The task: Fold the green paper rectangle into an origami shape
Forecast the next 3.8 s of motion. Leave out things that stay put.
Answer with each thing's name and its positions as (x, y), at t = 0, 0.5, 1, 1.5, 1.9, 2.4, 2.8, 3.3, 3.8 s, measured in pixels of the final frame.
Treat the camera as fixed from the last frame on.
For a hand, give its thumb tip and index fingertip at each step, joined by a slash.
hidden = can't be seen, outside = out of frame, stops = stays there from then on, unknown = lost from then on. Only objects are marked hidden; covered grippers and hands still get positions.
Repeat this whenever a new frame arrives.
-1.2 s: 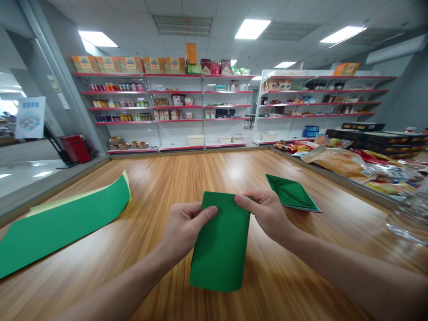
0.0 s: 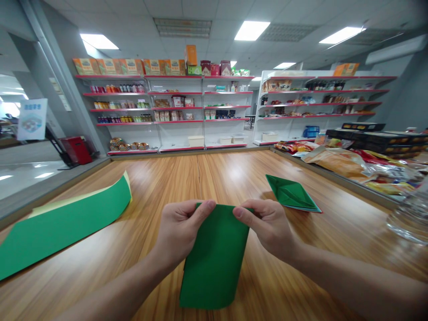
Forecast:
folded green paper rectangle: (214, 256) (220, 252) (219, 259) (229, 236) (228, 240) (228, 246) (224, 256) (223, 268) (221, 268)
left hand: (214, 203)/(208, 227) (215, 204)/(219, 208) (217, 203)/(219, 211) (225, 219)/(213, 241) (223, 223)/(214, 245) (223, 227)/(217, 247) (221, 226)/(215, 246) (215, 219)/(197, 241) (216, 219)/(211, 239)
right hand: (234, 211)/(234, 225) (238, 204)/(235, 223) (236, 204)/(234, 225) (239, 195)/(239, 211) (238, 198)/(238, 216) (242, 199)/(251, 222) (241, 207)/(253, 231) (233, 221)/(247, 244) (233, 221)/(247, 244)

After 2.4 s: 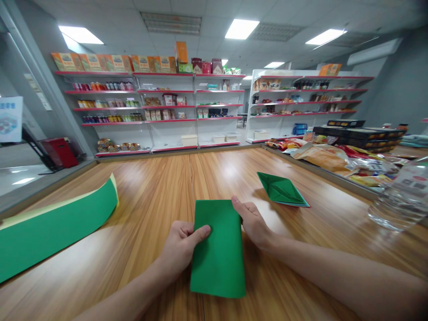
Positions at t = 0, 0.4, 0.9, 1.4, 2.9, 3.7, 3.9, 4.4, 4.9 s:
folded green paper rectangle: (218, 247) (214, 258) (213, 270) (211, 270) (218, 265) (218, 242) (216, 242) (220, 250) (215, 253)
left hand: (212, 228)/(207, 248) (211, 227)/(205, 248) (205, 220)/(186, 244) (205, 220)/(201, 240) (204, 221)/(211, 230) (207, 217)/(208, 235) (207, 218)/(198, 244) (207, 223)/(201, 249) (203, 210)/(207, 220)
right hand: (232, 198)/(241, 220) (231, 206)/(244, 230) (223, 221)/(237, 243) (223, 221)/(238, 244) (225, 214)/(238, 237) (228, 207)/(235, 228) (228, 207)/(235, 229) (228, 216)/(243, 236) (229, 221)/(232, 238)

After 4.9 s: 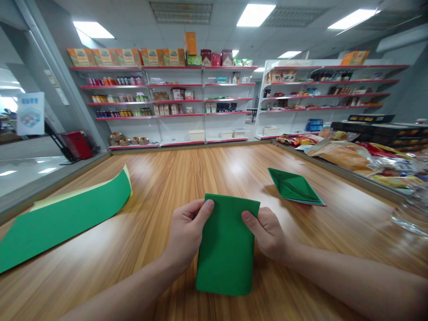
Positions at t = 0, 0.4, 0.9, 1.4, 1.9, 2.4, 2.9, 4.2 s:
folded green paper rectangle: (227, 244) (226, 251) (227, 259) (223, 257) (225, 246) (220, 243) (217, 237) (215, 231)
left hand: (216, 202)/(220, 212) (215, 201)/(213, 218) (214, 201)/(211, 217) (211, 200)/(210, 215) (218, 206)/(221, 213) (214, 203)/(215, 208) (211, 200)/(211, 205) (205, 197)/(208, 201)
right hand: (242, 214)/(244, 231) (241, 221)/(239, 236) (241, 223)/(240, 243) (236, 222)/(249, 242) (235, 218)/(252, 236) (234, 224)/(235, 243) (232, 227)/(243, 249) (229, 233)/(247, 253)

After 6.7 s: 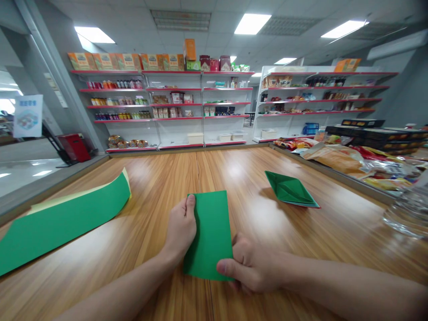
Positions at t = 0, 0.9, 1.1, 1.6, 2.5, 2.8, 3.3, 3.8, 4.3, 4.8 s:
folded green paper rectangle: (210, 235) (212, 249) (211, 248) (214, 242) (214, 258) (213, 262) (214, 265) (216, 253) (226, 288) (227, 291)
left hand: (196, 195)/(195, 216) (202, 198)/(200, 219) (201, 197)/(199, 218) (205, 200)/(206, 216) (215, 212)/(215, 218) (210, 206)/(213, 223) (213, 210)/(212, 227) (204, 205)/(207, 217) (223, 226)/(219, 241) (225, 222)/(211, 240)
right hand: (218, 266)/(242, 295) (218, 260)/(233, 289) (220, 248)/(232, 281) (225, 223)/(235, 250) (228, 214)/(233, 234) (229, 214)/(235, 235) (233, 211)/(245, 245) (228, 210)/(236, 235) (218, 246)/(241, 262) (216, 252)/(244, 269)

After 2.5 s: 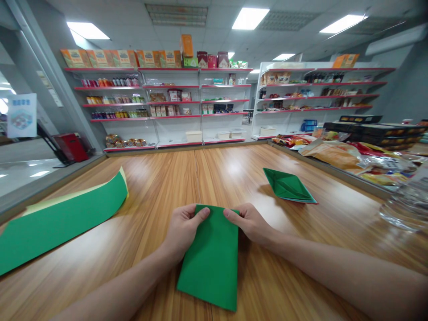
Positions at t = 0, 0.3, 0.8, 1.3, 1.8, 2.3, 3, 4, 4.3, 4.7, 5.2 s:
folded green paper rectangle: (212, 255) (210, 259) (212, 263) (213, 251) (224, 285) (225, 288) (215, 289) (212, 289) (207, 291) (184, 263) (207, 292)
left hand: (212, 210)/(213, 216) (207, 203)/(211, 221) (211, 208)/(210, 225) (202, 203)/(204, 214) (220, 223)/(217, 239) (223, 219)/(209, 237) (223, 212)/(209, 236) (217, 206)/(205, 230) (216, 207)/(206, 229) (183, 185)/(171, 204) (223, 210)/(212, 234)
right hand: (225, 211)/(231, 231) (226, 211)/(233, 232) (230, 209)/(243, 241) (226, 208)/(234, 232) (216, 244)/(239, 259) (213, 250)/(241, 265) (208, 248)/(234, 270) (212, 256)/(237, 278) (209, 256)/(236, 284) (218, 263)/(248, 292) (210, 258)/(240, 274)

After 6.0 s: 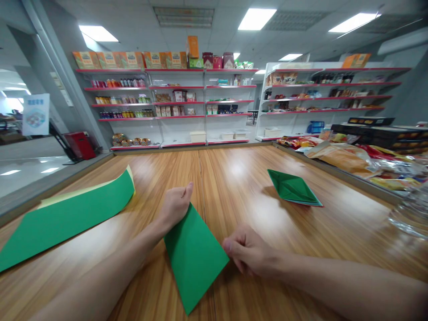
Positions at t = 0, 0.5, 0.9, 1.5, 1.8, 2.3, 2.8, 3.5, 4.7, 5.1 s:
folded green paper rectangle: (193, 254) (214, 205) (214, 228) (213, 211) (219, 207) (215, 207) (214, 205) (216, 237) (215, 224) (226, 222)
left hand: (192, 184)/(180, 202) (194, 181)/(198, 196) (209, 195)/(203, 209) (228, 233)/(220, 199) (206, 219)/(215, 202) (204, 219)/(215, 204) (213, 205)/(214, 212) (205, 193)/(207, 212) (202, 195)/(207, 208) (237, 233)/(223, 201)
right hand: (224, 241)/(244, 271) (225, 211)/(230, 238) (223, 222)/(235, 256) (228, 204)/(232, 236) (228, 206)/(232, 233) (229, 215)/(233, 243) (234, 202)/(240, 192) (230, 206)/(232, 224) (223, 211)/(222, 223) (227, 212)/(229, 227)

